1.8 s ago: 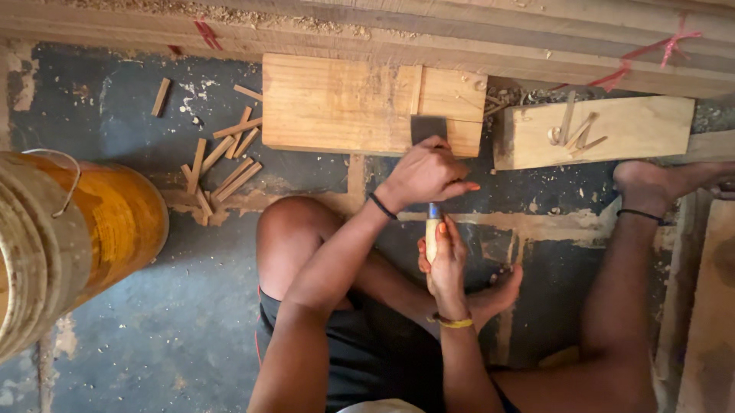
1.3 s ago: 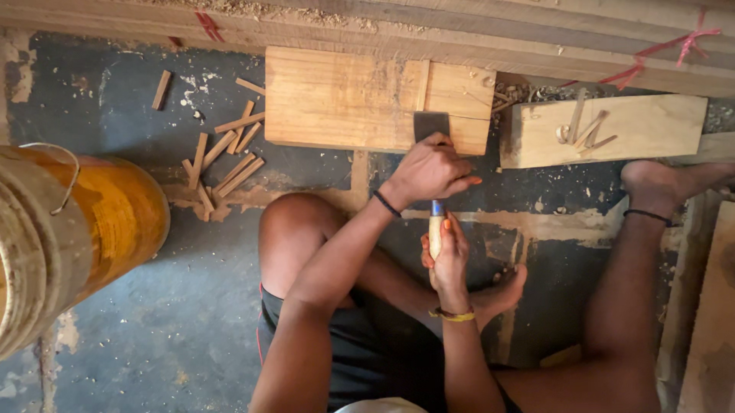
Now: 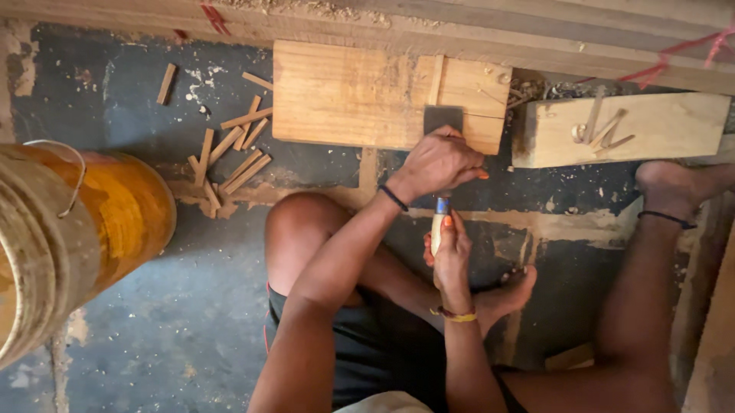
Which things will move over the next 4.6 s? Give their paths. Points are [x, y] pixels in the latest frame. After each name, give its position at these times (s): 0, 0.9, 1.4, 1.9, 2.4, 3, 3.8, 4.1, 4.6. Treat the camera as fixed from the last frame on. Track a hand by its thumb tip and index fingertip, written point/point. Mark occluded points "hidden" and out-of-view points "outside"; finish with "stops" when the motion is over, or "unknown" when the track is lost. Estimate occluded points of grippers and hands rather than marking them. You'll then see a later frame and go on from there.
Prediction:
wide metal chisel with cream and blue handle: [443, 180] [450, 134] [444, 124] [494, 170] [484, 181] [479, 184] [456, 186] stops
left hand: [485, 178]/[469, 170] [494, 124]/[480, 120] [472, 142]/[462, 137] [436, 124]/[432, 85] [445, 122]/[448, 99] [454, 123]/[437, 67] [500, 192]/[497, 171] [498, 191]/[492, 175] [499, 194]/[488, 183]
right hand: [450, 218]/[441, 206] [454, 171]/[439, 178] [464, 161]/[447, 169] [498, 210]/[473, 202] [488, 218]/[468, 213] [481, 220]/[469, 218] [466, 222]/[453, 218] [466, 222]/[453, 221] [466, 223]/[452, 224]

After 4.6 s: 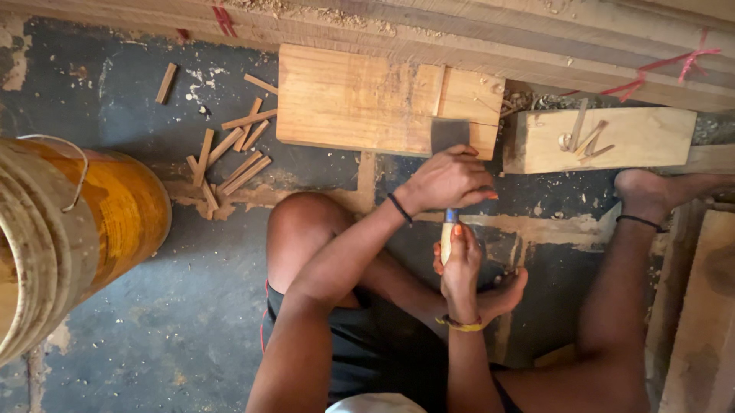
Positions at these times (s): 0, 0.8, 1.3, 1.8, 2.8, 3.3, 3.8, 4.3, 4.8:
wide metal chisel with cream and blue handle: [451, 190] [448, 187] [446, 183] [451, 152] [512, 155] [462, 185] [455, 184] stops
left hand: [494, 198]/[482, 187] [487, 185]/[485, 177] [481, 174]/[482, 173] [483, 140]/[482, 140] [520, 192]/[512, 179] [505, 187]/[493, 183] [501, 185]/[478, 183] stops
right hand: [460, 225]/[446, 226] [451, 223]/[438, 222] [444, 215]/[434, 213] [445, 185]/[433, 191] [498, 186]/[476, 188] [470, 216]/[457, 217] [465, 216]/[453, 219] stops

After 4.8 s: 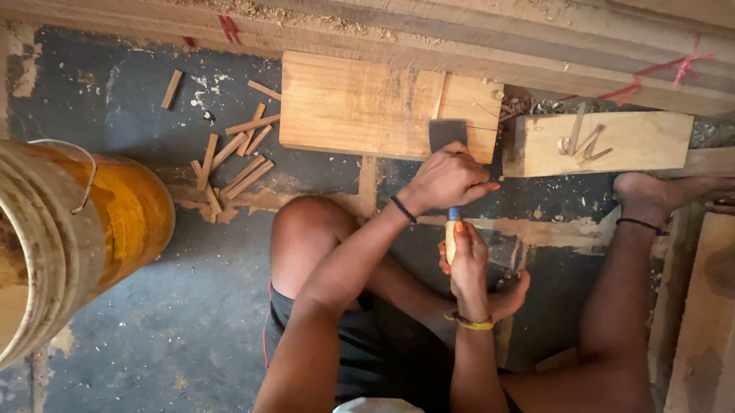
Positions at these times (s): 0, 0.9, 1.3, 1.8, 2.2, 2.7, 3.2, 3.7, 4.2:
wide metal chisel with cream and blue handle: [451, 192] [444, 184] [446, 170] [450, 141] [450, 141] [484, 175] [471, 186] [465, 187] [448, 190]
left hand: [495, 190]/[474, 189] [483, 192]/[462, 183] [486, 176]/[466, 167] [491, 138]/[470, 133] [490, 137]/[477, 134] [439, 134]/[436, 99] [440, 131]/[440, 104] [453, 135]/[438, 86] [490, 196]/[491, 173]
right hand: [461, 224]/[448, 226] [443, 217]/[432, 221] [444, 203]/[432, 212] [448, 178]/[435, 190] [455, 172]/[440, 183] [483, 208]/[465, 210] [474, 219]/[459, 220] [469, 220]/[456, 223] [455, 222]/[440, 225]

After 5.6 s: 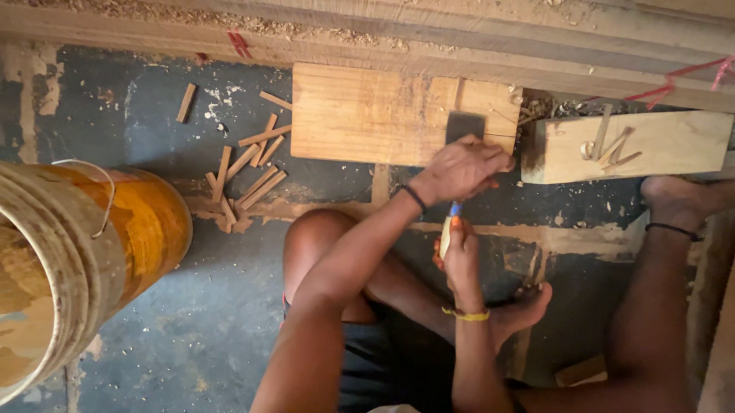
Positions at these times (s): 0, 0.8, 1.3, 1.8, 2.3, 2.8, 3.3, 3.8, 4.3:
wide metal chisel with cream and blue handle: [458, 187] [488, 180] [469, 204] [461, 199] [461, 186] [466, 156] [465, 149] [488, 174] [487, 194]
left hand: [495, 186]/[506, 168] [539, 194]/[540, 171] [517, 211]/[496, 203] [506, 206]/[484, 196] [502, 194]/[484, 184] [509, 162]/[494, 153] [499, 152]/[498, 141] [458, 148]/[457, 111] [461, 143]/[463, 122]
right hand: [458, 220]/[446, 225] [493, 212]/[472, 215] [479, 231]/[465, 238] [462, 226]/[452, 233] [462, 217]/[451, 224] [465, 188]/[454, 199] [473, 181]/[454, 190] [491, 209]/[470, 215] [489, 227]/[474, 230]

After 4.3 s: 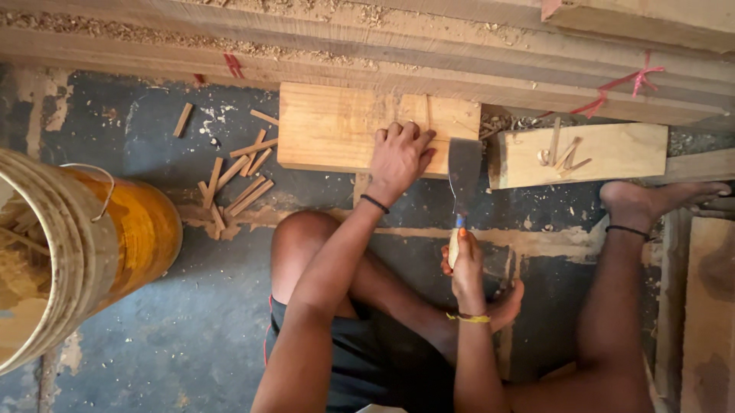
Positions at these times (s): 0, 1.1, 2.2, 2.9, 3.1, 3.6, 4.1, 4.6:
wide metal chisel with cream and blue handle: [462, 201] [462, 222] [439, 205] [437, 203] [435, 201] [437, 186] [441, 164] [469, 165]
left hand: [433, 151]/[433, 133] [421, 140]/[419, 114] [473, 206]/[455, 201] [471, 196]/[456, 189] [469, 194]/[460, 187] [469, 177]/[464, 174] [476, 153]/[472, 148] [511, 173]/[501, 165]
right hand: [465, 230]/[452, 235] [467, 252]/[453, 257] [448, 238]/[433, 242] [442, 234]/[433, 241] [438, 232]/[428, 239] [438, 218]/[428, 228] [442, 188]/[431, 196] [470, 202]/[447, 207]

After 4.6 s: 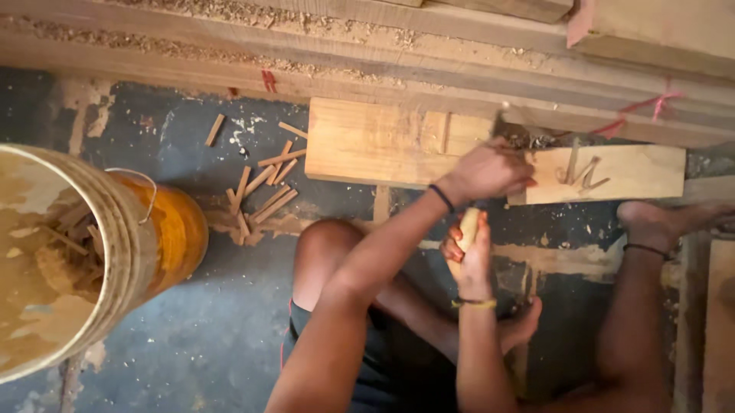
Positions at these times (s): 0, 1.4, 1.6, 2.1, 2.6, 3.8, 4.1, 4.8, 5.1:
wide metal chisel with cream and blue handle: [485, 178] [459, 210] [457, 211] [454, 206] [456, 187] [487, 207] [486, 213] [472, 208] [469, 211]
left hand: [528, 188]/[518, 179] [495, 205]/[472, 203] [495, 206]/[479, 201] [490, 203]/[473, 195] [493, 184]/[477, 177] [443, 162]/[443, 132] [443, 163]/[444, 139] [450, 163]/[453, 118] [489, 182]/[483, 133]
right hand: [484, 214]/[460, 218] [466, 240]/[455, 251] [462, 241]/[451, 250] [454, 235]/[443, 243] [454, 216]/[443, 227] [479, 238]/[469, 243] [474, 243]/[468, 247] [467, 239]/[459, 244] [472, 242]/[458, 246]

